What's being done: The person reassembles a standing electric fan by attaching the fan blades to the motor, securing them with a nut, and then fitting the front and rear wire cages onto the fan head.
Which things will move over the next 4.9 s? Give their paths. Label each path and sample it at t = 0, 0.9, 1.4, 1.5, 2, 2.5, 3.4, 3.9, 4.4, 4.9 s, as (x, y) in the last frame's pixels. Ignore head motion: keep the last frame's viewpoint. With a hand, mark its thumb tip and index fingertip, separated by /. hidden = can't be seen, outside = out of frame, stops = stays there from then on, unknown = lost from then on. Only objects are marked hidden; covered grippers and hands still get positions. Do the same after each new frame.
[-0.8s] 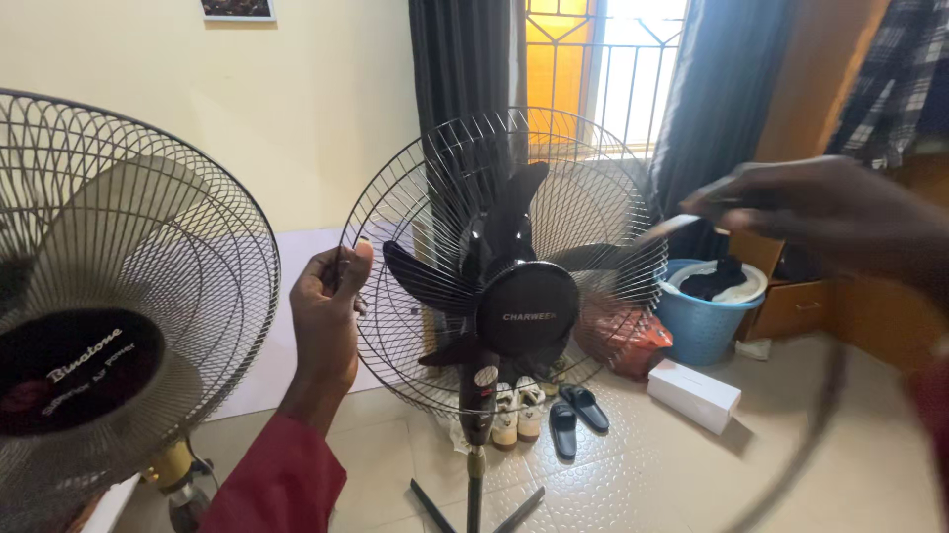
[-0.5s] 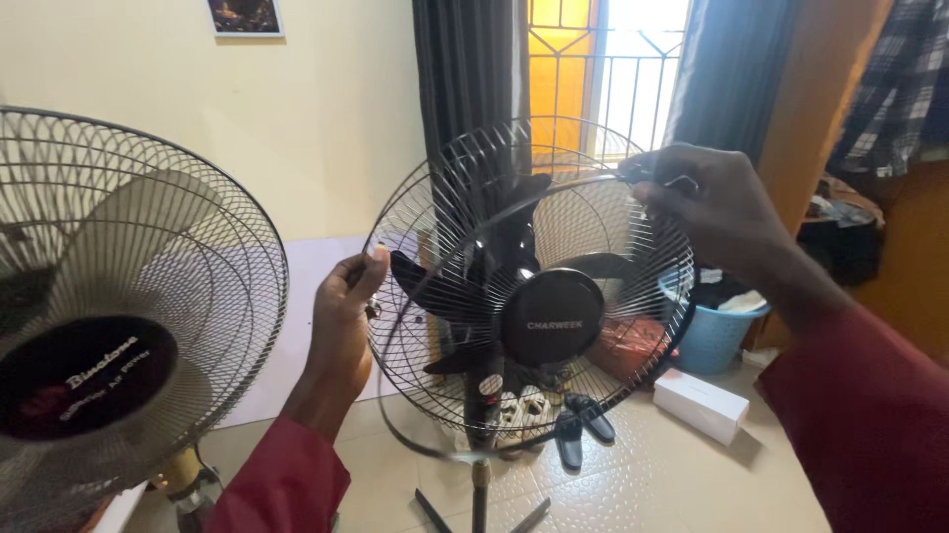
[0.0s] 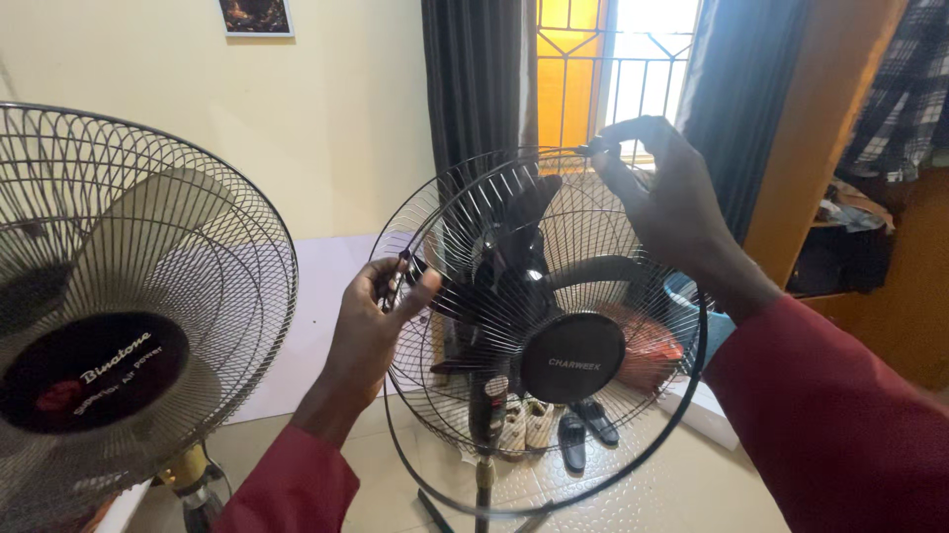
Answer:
black plastic fan rim ring: (546, 333) (514, 292) (516, 299) (513, 295) (513, 291) (521, 287) (531, 294) (518, 298) (515, 301) (512, 284)
front wire fan cage with Charweek badge: (555, 329) (523, 312) (523, 315) (520, 314) (521, 313) (526, 316) (525, 322) (521, 319) stops
left hand: (427, 281)/(412, 269) (348, 248)/(361, 249) (363, 255)/(359, 255) (361, 255)/(357, 252) (361, 257)/(360, 243) (363, 256)/(361, 241) (374, 363)/(389, 353) (381, 382)/(420, 366) (371, 382)/(400, 375) (367, 375)/(391, 378)
right hand: (596, 160)/(601, 140) (683, 252)/(661, 254) (681, 253)/(672, 248) (685, 251)/(672, 248) (685, 249)/(671, 247) (694, 256)/(675, 256) (705, 260)/(679, 257) (695, 260)/(675, 258) (690, 260)/(660, 261) (691, 270)/(659, 272)

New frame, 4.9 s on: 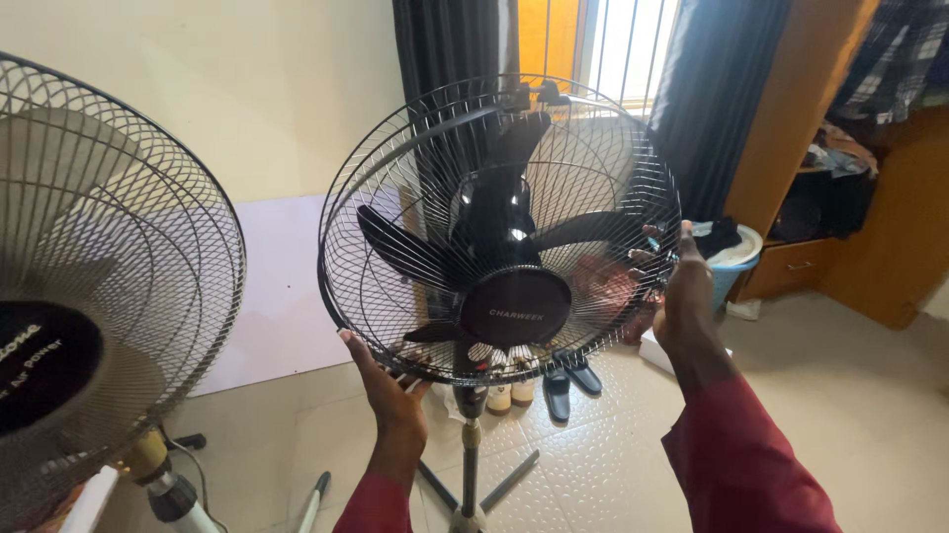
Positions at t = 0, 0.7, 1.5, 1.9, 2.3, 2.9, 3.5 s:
black plastic fan rim ring: (498, 241) (492, 251) (489, 254) (492, 252) (502, 245) (520, 229) (515, 237)
front wire fan cage with Charweek badge: (509, 272) (507, 265) (510, 261) (516, 258) (523, 253) (532, 248) (530, 244)
left hand: (343, 341)/(371, 342) (341, 341)/(358, 336) (346, 334)/(375, 332) (350, 319)/(397, 323) (368, 311)/(401, 329) (369, 307)/(386, 300) (368, 306)/(390, 309)
right hand: (688, 225)/(653, 227) (666, 275)/(646, 269) (667, 271)/(631, 265) (663, 273)/(625, 263) (669, 276)/(626, 264) (673, 274)/(627, 262) (672, 272)/(623, 269)

